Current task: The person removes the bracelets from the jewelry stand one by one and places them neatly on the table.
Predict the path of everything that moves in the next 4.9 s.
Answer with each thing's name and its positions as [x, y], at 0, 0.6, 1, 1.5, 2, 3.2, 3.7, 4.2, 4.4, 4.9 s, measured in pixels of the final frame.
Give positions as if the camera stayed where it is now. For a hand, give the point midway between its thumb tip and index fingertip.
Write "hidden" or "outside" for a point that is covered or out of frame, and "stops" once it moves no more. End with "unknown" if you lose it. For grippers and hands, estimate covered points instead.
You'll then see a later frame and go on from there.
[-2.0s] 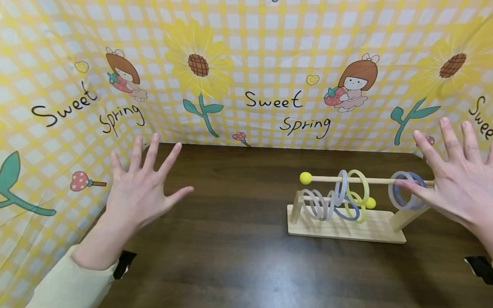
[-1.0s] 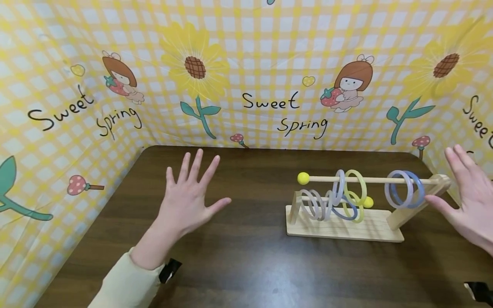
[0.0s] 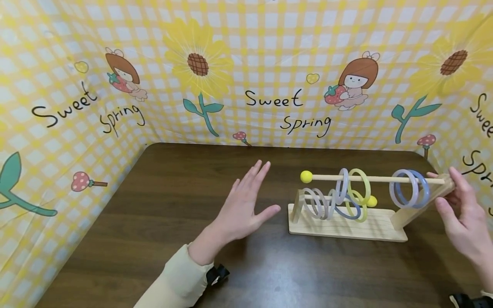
pale lavender bangle: [342, 186] [342, 186] [342, 186] [342, 186] [342, 186] [342, 184] [339, 181] [329, 181] [320, 182] [293, 179]
left hand: [265, 183] [279, 192] [292, 197] [308, 204] [320, 203] [335, 198] [333, 196] [322, 198] [313, 199] [286, 194]

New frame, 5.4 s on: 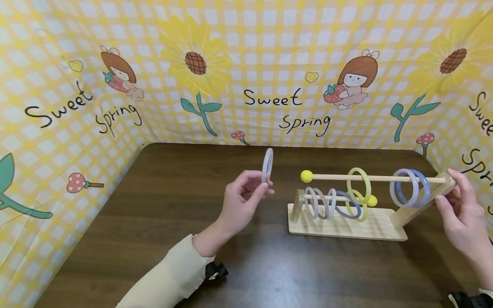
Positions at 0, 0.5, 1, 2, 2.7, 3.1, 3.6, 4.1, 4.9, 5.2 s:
pale lavender bangle: [267, 166] [245, 156] [219, 148] [194, 153] [187, 166] [187, 173] [188, 181] [184, 184] stops
left hand: [260, 181] [236, 169] [210, 157] [177, 155] [172, 157] [176, 163] [178, 171] [178, 176] [182, 167] [201, 159]

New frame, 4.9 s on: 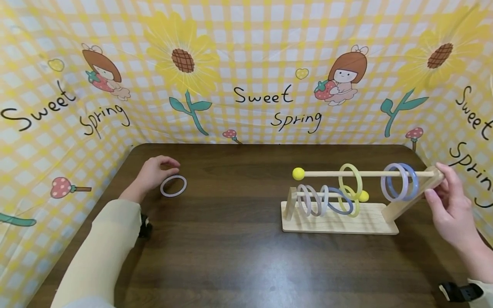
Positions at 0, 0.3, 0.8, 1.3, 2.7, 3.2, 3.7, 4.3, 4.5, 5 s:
yellow-green bangle: [350, 181] [350, 181] [350, 181] [350, 181] [350, 181] [350, 181] [350, 181] [347, 183] [342, 183] [332, 185]
left hand: [172, 168] [191, 159] [235, 175] [273, 190] [323, 199] [342, 196] [348, 199] [341, 197] [336, 196] [323, 197]

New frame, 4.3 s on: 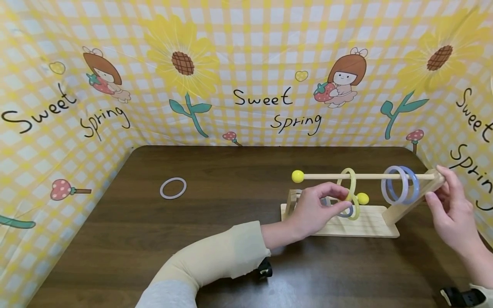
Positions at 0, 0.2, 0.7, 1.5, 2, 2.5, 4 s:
yellow-green bangle: [347, 186] [342, 185] [332, 187] [310, 183] [294, 176] [277, 167] [224, 175]
left hand: [340, 200] [335, 198] [322, 199] [299, 195] [284, 189] [268, 181] [218, 163]

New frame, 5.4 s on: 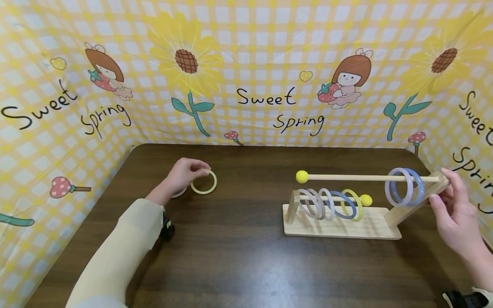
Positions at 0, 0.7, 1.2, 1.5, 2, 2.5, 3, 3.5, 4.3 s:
left hand: [203, 171] [202, 175] [200, 177] [202, 171] [226, 170] [254, 183] [296, 194] [342, 204] [386, 200]

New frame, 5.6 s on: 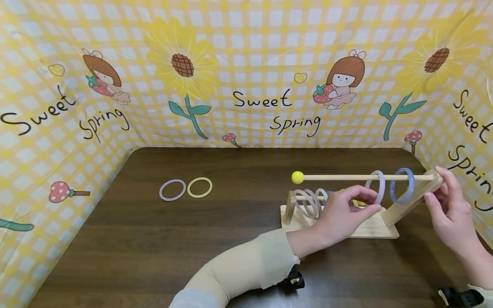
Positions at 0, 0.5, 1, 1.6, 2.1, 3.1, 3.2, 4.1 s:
pale lavender bangle: [375, 189] [359, 190] [342, 189] [328, 187] [321, 186] [299, 178] [296, 177] [270, 172]
left hand: [369, 202] [352, 204] [335, 203] [319, 200] [310, 198] [287, 190] [284, 189] [255, 177]

